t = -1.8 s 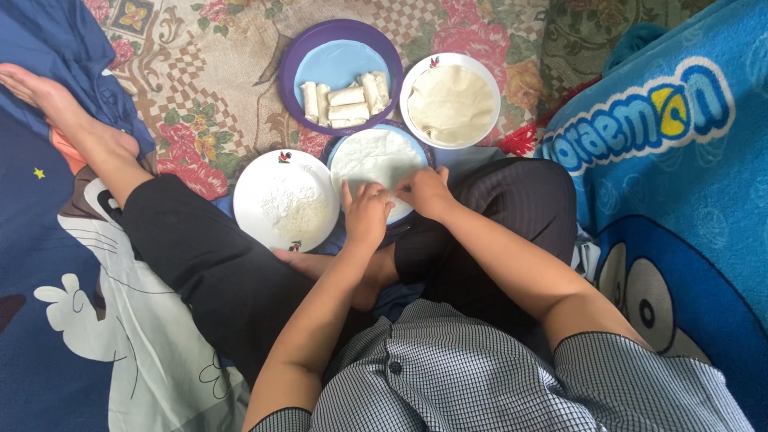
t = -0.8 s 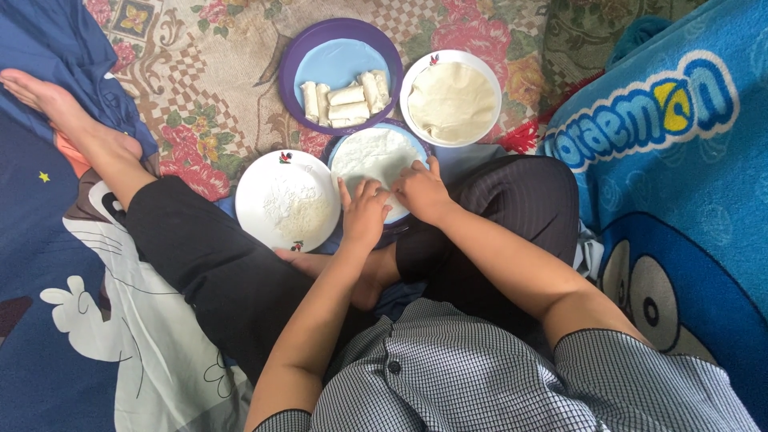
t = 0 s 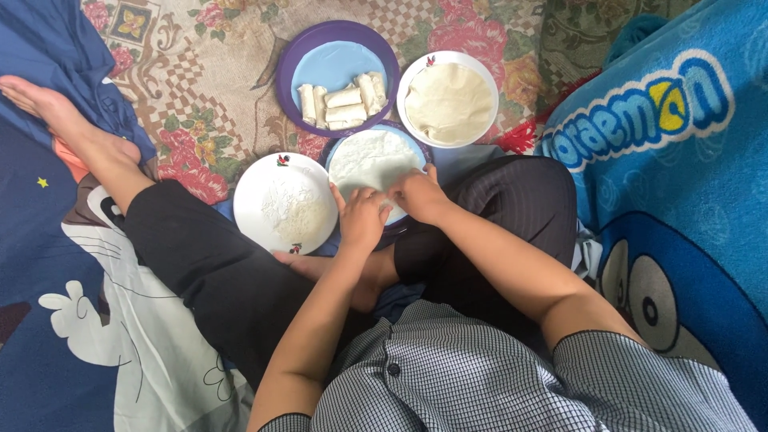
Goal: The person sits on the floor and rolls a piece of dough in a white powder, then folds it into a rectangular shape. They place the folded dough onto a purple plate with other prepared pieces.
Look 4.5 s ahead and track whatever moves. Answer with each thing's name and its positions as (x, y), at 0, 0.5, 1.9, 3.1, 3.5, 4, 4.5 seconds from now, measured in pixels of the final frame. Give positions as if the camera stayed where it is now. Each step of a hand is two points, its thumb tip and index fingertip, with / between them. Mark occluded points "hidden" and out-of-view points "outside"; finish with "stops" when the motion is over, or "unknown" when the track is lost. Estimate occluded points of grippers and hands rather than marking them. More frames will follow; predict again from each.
white floured dough wrapper: (377, 169) (376, 172) (363, 171) stops
left hand: (389, 209)/(384, 200) (411, 206)/(404, 198) (387, 201)/(375, 186) (383, 207)/(373, 191) (383, 208)/(374, 191) (383, 209)/(371, 189) (347, 197)/(329, 180)
right hand: (397, 197)/(394, 202) (422, 162)/(421, 151) (385, 171)/(385, 156) (379, 186)/(372, 158) (377, 186)/(369, 156) (381, 198)/(369, 177) (380, 198)/(369, 176)

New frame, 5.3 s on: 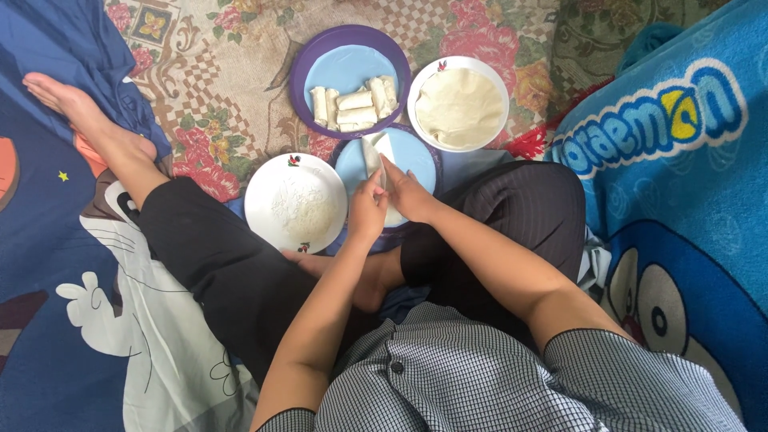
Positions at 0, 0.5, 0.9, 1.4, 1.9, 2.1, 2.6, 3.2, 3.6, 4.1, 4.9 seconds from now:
left hand: (384, 195)/(378, 171) (387, 195)/(382, 177) (376, 188)/(375, 170) (377, 197)/(368, 179) (376, 199)/(367, 180) (375, 199)/(367, 179) (377, 202)/(373, 180) (378, 206)/(375, 184) (380, 216)/(384, 204) (374, 215)/(380, 202) (385, 220)/(385, 201)
right hand: (385, 195)/(380, 156) (392, 188)/(372, 153) (397, 186)/(377, 162) (402, 183)/(375, 161) (395, 172)/(368, 153) (395, 173)/(369, 150) (408, 209)/(387, 183) (400, 214)/(385, 193) (402, 221)/(396, 210) (403, 218)/(401, 214) (392, 195)/(394, 195)

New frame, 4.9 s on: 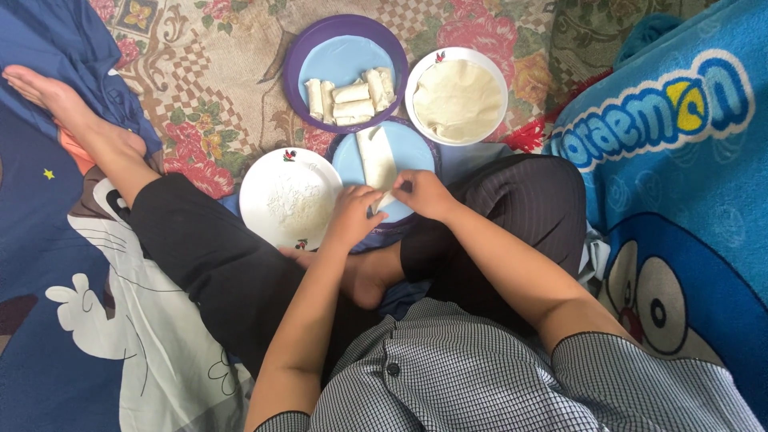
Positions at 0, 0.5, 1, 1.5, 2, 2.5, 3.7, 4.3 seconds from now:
left hand: (384, 215)/(384, 196) (378, 188)/(375, 182) (377, 186)/(372, 167) (377, 188)/(375, 182) (379, 199)/(376, 182) (380, 199)/(377, 188) (373, 184)/(367, 179) (376, 191)/(376, 179)
right hand: (391, 190)/(394, 190) (399, 175)/(398, 173) (394, 175)/(391, 171) (397, 194)/(395, 186) (396, 194)/(393, 186) (398, 197)/(395, 185) (396, 177)/(393, 176) (394, 190)/(392, 178)

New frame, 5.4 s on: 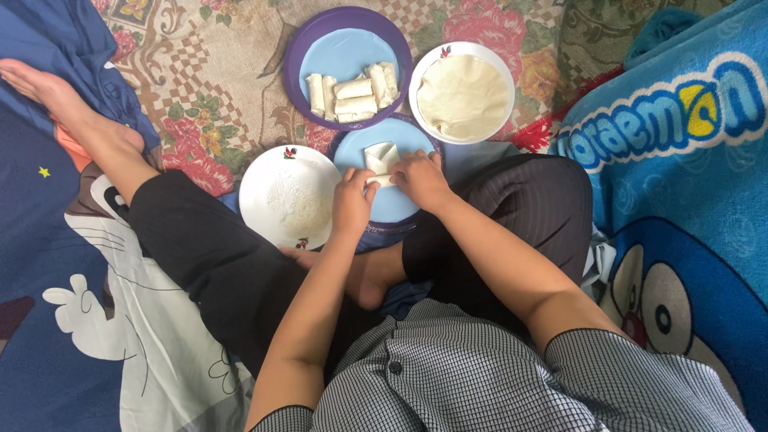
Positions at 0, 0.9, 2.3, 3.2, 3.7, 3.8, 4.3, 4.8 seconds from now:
left hand: (376, 185)/(372, 177) (377, 190)/(375, 179) (373, 179)/(377, 175) (376, 179)/(378, 171) (380, 176)/(376, 165) (380, 181)/(373, 163) (378, 178)/(365, 176) (374, 166)/(368, 173)
right hand: (396, 178)/(395, 180) (393, 179)/(392, 174) (391, 174)/(389, 171) (395, 191)/(390, 170) (396, 177)/(387, 168) (396, 172)/(390, 165) (394, 167)/(392, 162) (385, 171)/(379, 168)

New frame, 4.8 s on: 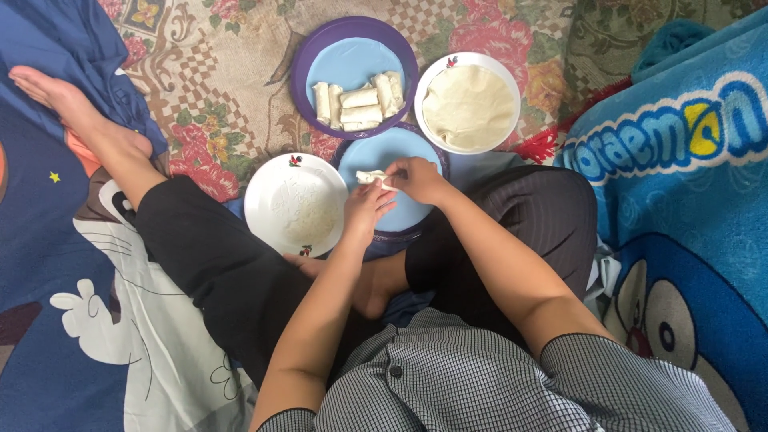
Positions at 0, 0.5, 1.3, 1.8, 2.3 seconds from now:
white floured dough wrapper: (376, 180) (369, 180) (369, 160) (329, 101) (333, 104)
left hand: (379, 176)/(373, 181) (373, 176)/(363, 173) (366, 161)/(355, 161) (329, 113)/(323, 106) (331, 112)/(327, 110)
right hand: (390, 181)/(384, 178) (377, 175)/(376, 171) (375, 145)/(378, 141) (323, 79)/(324, 82) (329, 84)/(327, 91)

